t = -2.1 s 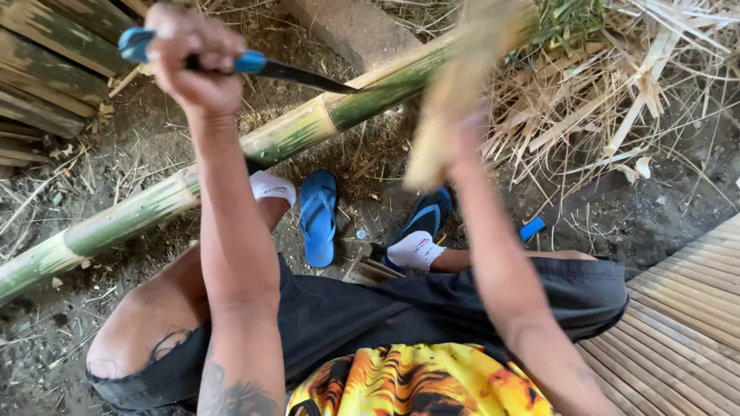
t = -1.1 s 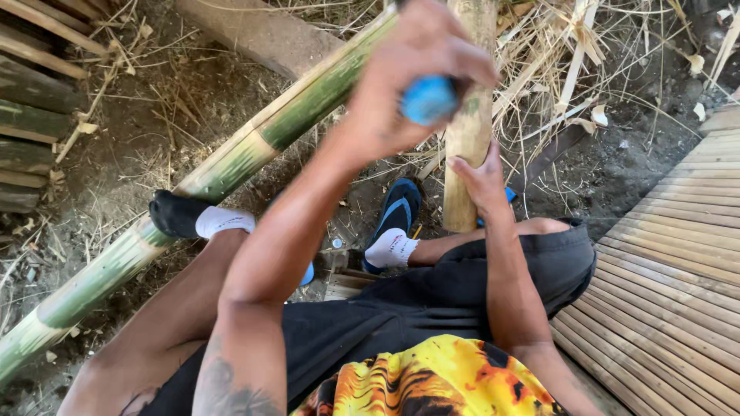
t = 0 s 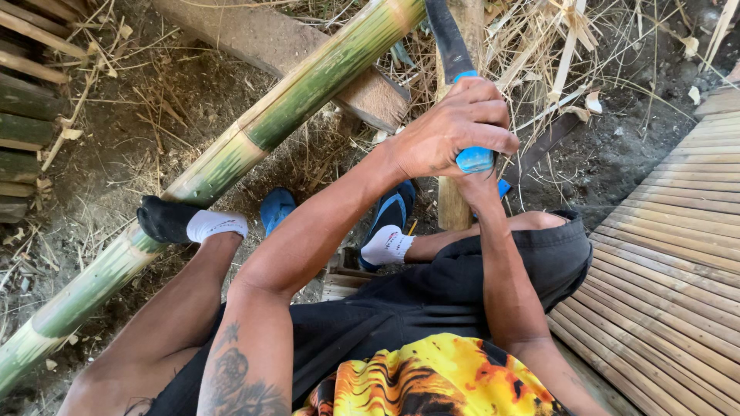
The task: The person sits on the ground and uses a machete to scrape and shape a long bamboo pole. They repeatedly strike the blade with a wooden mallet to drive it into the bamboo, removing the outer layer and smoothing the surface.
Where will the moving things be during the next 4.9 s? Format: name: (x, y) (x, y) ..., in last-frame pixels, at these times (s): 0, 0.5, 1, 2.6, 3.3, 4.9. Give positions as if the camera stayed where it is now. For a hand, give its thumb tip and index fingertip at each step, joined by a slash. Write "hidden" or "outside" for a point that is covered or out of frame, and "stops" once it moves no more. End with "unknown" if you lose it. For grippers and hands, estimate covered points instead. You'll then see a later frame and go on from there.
machete with blue handle: (460, 69) (358, 48) outside (180, 139) (466, 92) (222, 51)
wooden club mallet: (456, 104) (629, 58) (449, 57) (357, 126) (458, 115) (484, 56)
long green bamboo pole: (220, 169) (220, 169) (220, 169) (191, 201) (212, 180) (212, 180)
left hand: (493, 178)/(513, 149) (403, 48)/(412, 38) (383, 2)/outside (159, 31)/(163, 49) (515, 179)/(538, 171) outside/(187, 16)
right hand: (446, 158)/(465, 130) (625, 45)/(673, 17) (440, 98)/(473, 43) (370, 184)/(386, 140) (456, 180)/(462, 162) (480, 99)/(500, 53)

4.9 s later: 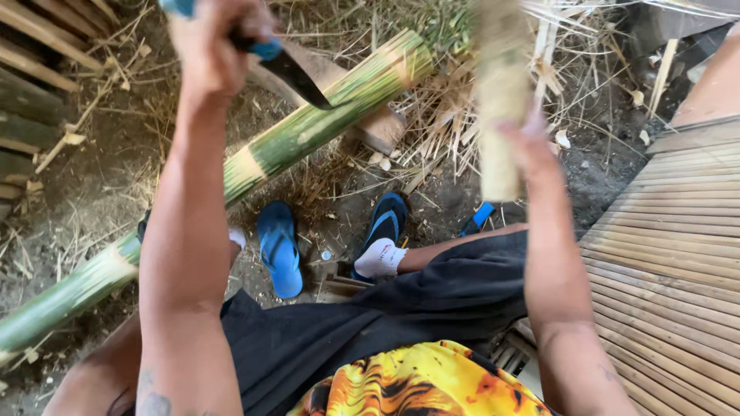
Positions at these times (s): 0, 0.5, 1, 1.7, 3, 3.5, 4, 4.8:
machete with blue handle: (273, 55) (253, 94) (355, 100) (500, 109) (479, 23) (194, 70) (141, 100) (492, 84)
wooden club mallet: (502, 87) (310, 140) (395, 128) (467, 129) (395, 111) (505, 60) (343, 131) (456, 118)
long green bamboo pole: (240, 173) (223, 164) (230, 168) (241, 174) (241, 174) (200, 168) (197, 173) (240, 158)
left hand: outside/(247, 21) (234, 22)/(243, 45) unknown
right hand: (496, 124)/(515, 85) (315, 179)/(330, 141) (399, 181)/(416, 150) (459, 196)/(467, 177) (409, 155)/(423, 101) (482, 67)/(495, 52) (357, 184)/(373, 142) (453, 184)/(454, 178)

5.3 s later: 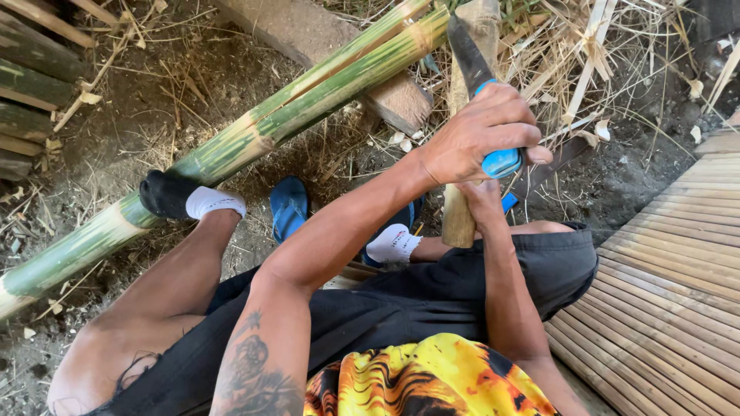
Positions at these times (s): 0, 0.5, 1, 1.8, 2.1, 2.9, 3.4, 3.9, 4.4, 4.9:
machete with blue handle: (481, 81) (394, 62) (445, 61) (193, 99) (218, 93) (502, 82) (498, 76) (408, 69) (450, 84) (336, 120)
wooden club mallet: (462, 110) (641, 95) (391, 112) (288, 120) (366, 120) (461, 112) (460, 107) (556, 109) (435, 53) (317, 91)
long green bamboo pole: (225, 155) (225, 155) (225, 155) (206, 146) (175, 165) (240, 142) stops
left hand: (527, 168)/(536, 142) (451, 59)/(439, 59) (477, 63)/(451, 60) (151, 51)/(168, 69) (189, 36)/(204, 50) (546, 167)/(548, 153) (548, 165)/(549, 140) (460, 66)/(449, 62) (527, 129)/(531, 116) (376, 119)/(374, 121)
right hand: (457, 176)/(459, 163) (639, 105)/(671, 81) (389, 149)/(406, 99) (302, 167)/(317, 130) (374, 179)/(392, 136) (452, 163)/(458, 147) (451, 165)/(460, 147) (540, 128)/(568, 104) (468, 106)/(466, 89) (349, 171)/(359, 120)

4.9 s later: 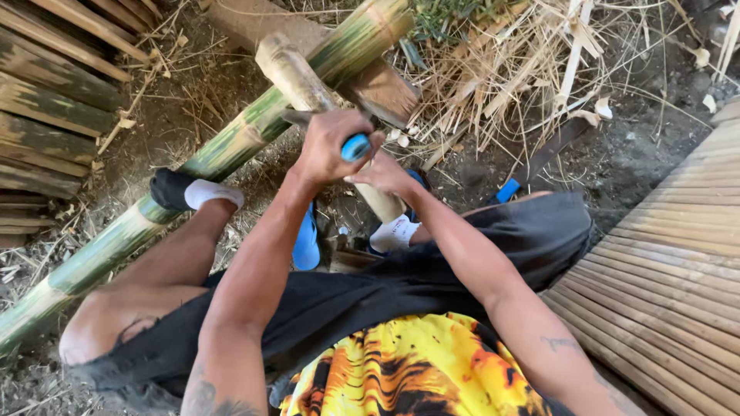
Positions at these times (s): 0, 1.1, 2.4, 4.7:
machete with blue handle: (330, 129) hidden (473, 84) (157, 119)
wooden club mallet: (318, 106) (326, 141) (465, 135) (360, 137)
long green bamboo pole: (225, 150) hidden (240, 165) (220, 175)
right hand: (350, 180)/(360, 132) (339, 187)/(357, 152) (460, 198)/(475, 179) (372, 186)/(392, 147)

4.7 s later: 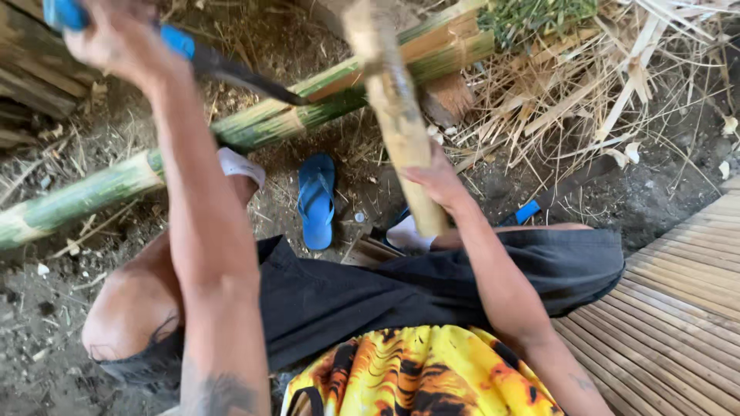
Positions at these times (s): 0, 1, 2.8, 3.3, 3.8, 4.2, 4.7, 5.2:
machete with blue handle: (194, 53) (543, 105) hidden hidden (463, 32) (565, 104) (559, 98) (442, 12)
wooden club mallet: (398, 118) (485, 132) (449, 94) (329, 106) (495, 129) (505, 129) (502, 130) (679, 150)
long green bamboo pole: (249, 129) (300, 118) hidden hidden (286, 112) stops
left hand: outside (550, 192)/(594, 176) unknown
right hand: (401, 171)/(426, 134) (469, 194)/(473, 180) (442, 133)/(470, 100) (333, 154)/(351, 124) (471, 178)/(499, 153) (483, 192)/(487, 179) (479, 190)/(489, 175) (680, 146)/(700, 132)

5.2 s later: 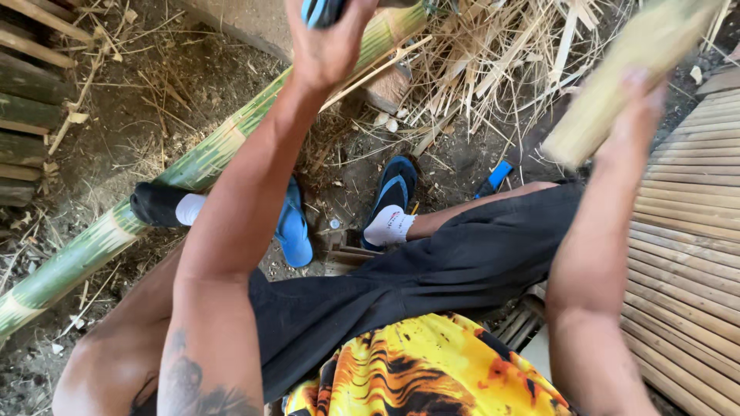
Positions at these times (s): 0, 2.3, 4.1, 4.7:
machete with blue handle: (321, 12) (172, 41) (356, 12) (301, 41)
wooden club mallet: (630, 75) (440, 99) (621, 56) (500, 58)
left hand: outside/(373, 4) (230, 2)/(225, 12) outside (345, 32)/(347, 20)
right hand: (628, 71)/(649, 50) (433, 150)/(449, 117) (625, 49)/(636, 30) (493, 63)/(527, 31)

